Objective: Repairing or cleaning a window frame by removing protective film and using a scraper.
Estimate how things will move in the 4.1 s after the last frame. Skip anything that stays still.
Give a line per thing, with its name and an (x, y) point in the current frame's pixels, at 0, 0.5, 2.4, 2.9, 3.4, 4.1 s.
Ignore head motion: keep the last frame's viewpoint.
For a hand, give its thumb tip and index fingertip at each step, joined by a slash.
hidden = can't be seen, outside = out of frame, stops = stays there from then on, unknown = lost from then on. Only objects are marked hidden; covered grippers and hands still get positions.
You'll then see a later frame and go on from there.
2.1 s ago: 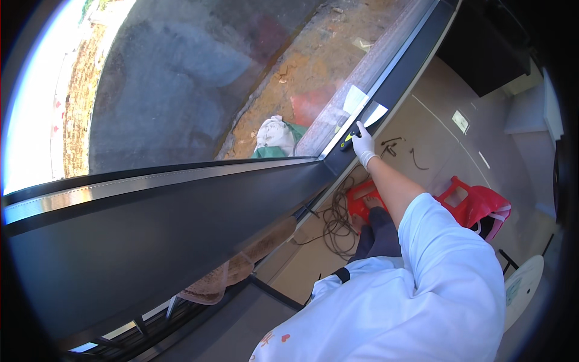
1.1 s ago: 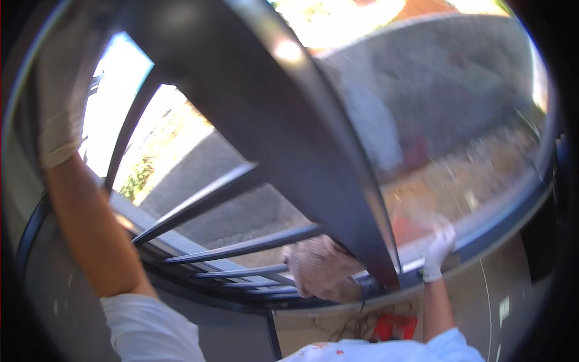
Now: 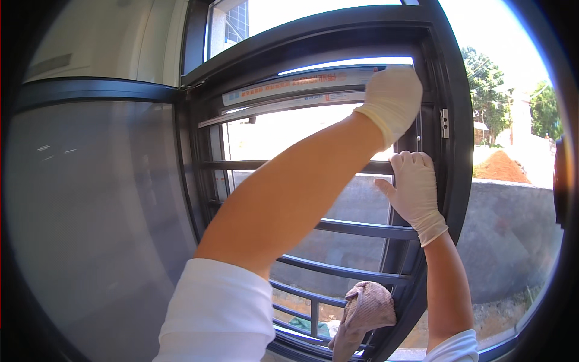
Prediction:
narrow protective film strip: (280, 105) (249, 112) (266, 356) (332, 351) (351, 349) (358, 349)
left hand: (403, 93)/(398, 85) (204, 105)/(199, 106) (261, 349)/(258, 348) (328, 354)/(328, 347) (349, 350)/(351, 342) (357, 349)/(358, 343)
right hand: (376, 181)/(394, 166) (380, 177)/(395, 165) (377, 276)/(373, 268) (338, 347)/(332, 347) (351, 352)/(349, 347) (355, 354)/(356, 351)

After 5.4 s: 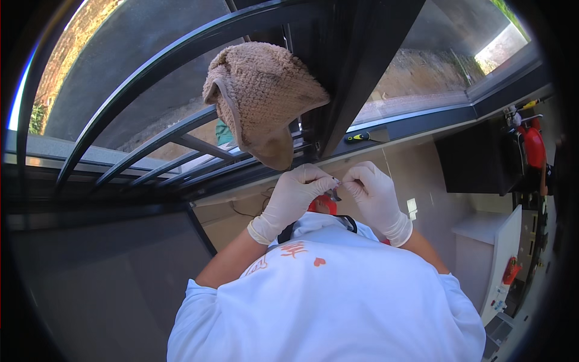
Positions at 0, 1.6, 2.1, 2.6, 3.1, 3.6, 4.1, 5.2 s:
left hand: (333, 182)/(332, 186) (214, 129)/(199, 94) unknown
right hand: (343, 186)/(347, 181) (470, 73)/(477, 53) unknown

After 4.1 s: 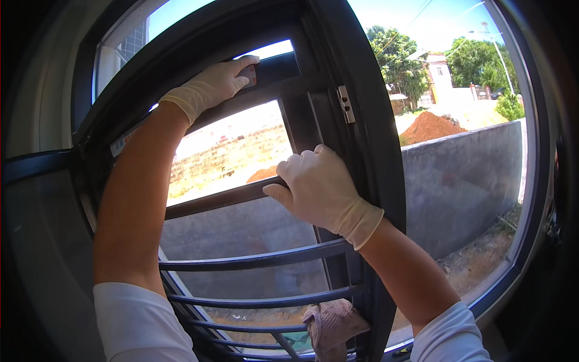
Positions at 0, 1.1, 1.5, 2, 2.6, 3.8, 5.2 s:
wide printed protective film strip: (127, 140) (256, 81) (251, 82) (248, 85) (250, 80) (139, 128) (96, 231)
left hand: (247, 79)/(255, 65) (250, 72)/(259, 56) (248, 74)/(247, 68) (246, 75)/(250, 65) (244, 73)/(244, 68) (86, 146)/(81, 153) (94, 330)/(99, 337)

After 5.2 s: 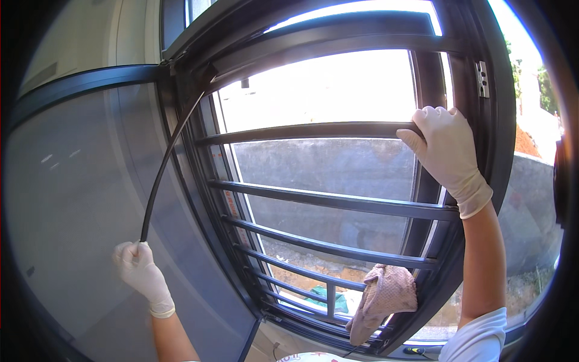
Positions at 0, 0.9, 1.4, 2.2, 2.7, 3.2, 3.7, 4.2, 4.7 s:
wide printed protective film strip: (172, 147) (208, 274) (302, 338) (430, 357) outside outside (432, 361) outside outside
left hand: (142, 246)/(145, 254) (213, 342)/(211, 343) outside/(282, 360) outside (419, 347)/(421, 348) (425, 361)/(431, 358) (426, 360)/(433, 356) outside/(424, 361) outside
right hand: (401, 132)/(421, 128) (426, 119)/(430, 105) (346, 340)/(347, 333) outside outside outside outside/(437, 358) outside/(428, 361) outside

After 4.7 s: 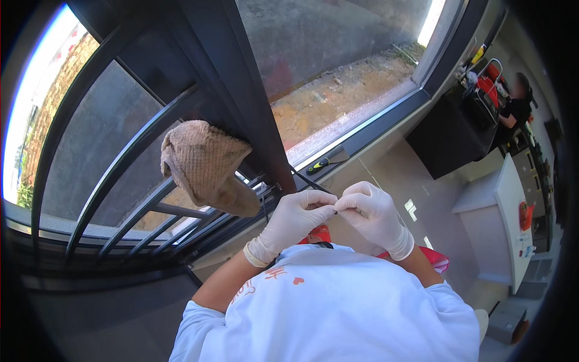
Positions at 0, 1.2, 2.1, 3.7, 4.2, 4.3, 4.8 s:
wide printed protective film strip: (326, 195) (369, 230) hidden hidden hidden hidden hidden
dark-framed glass window sash: (101, 145) (101, 145) (101, 145) (145, 147) (132, 148) (131, 135) (96, 109)
left hand: (331, 209)/(334, 204) (266, 230)/(265, 219) (105, 258)/(96, 253) unknown
right hand: (340, 211)/(341, 207) (381, 236)/(390, 224) (48, 137)/(36, 119) (180, 124)/(190, 110) (166, 93)/(182, 88) (170, 93)/(183, 89) (165, 84)/(170, 80)

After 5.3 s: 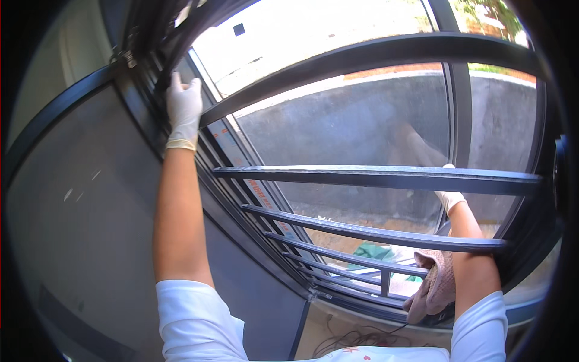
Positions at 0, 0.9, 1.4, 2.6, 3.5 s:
long printed protective film strip: (254, 187) (254, 187) (233, 158) (258, 193) (199, 88)
dark-framed glass window sash: (348, 145) (337, 143) (337, 142) (341, 132) (339, 128)
left hand: (190, 80)/(174, 76) (177, 73)/(168, 71) (175, 77)/(171, 75) (216, 108)/(215, 108) (205, 85)/(193, 93)
right hand: (430, 173)/(431, 176) (431, 175)/(434, 166) stops

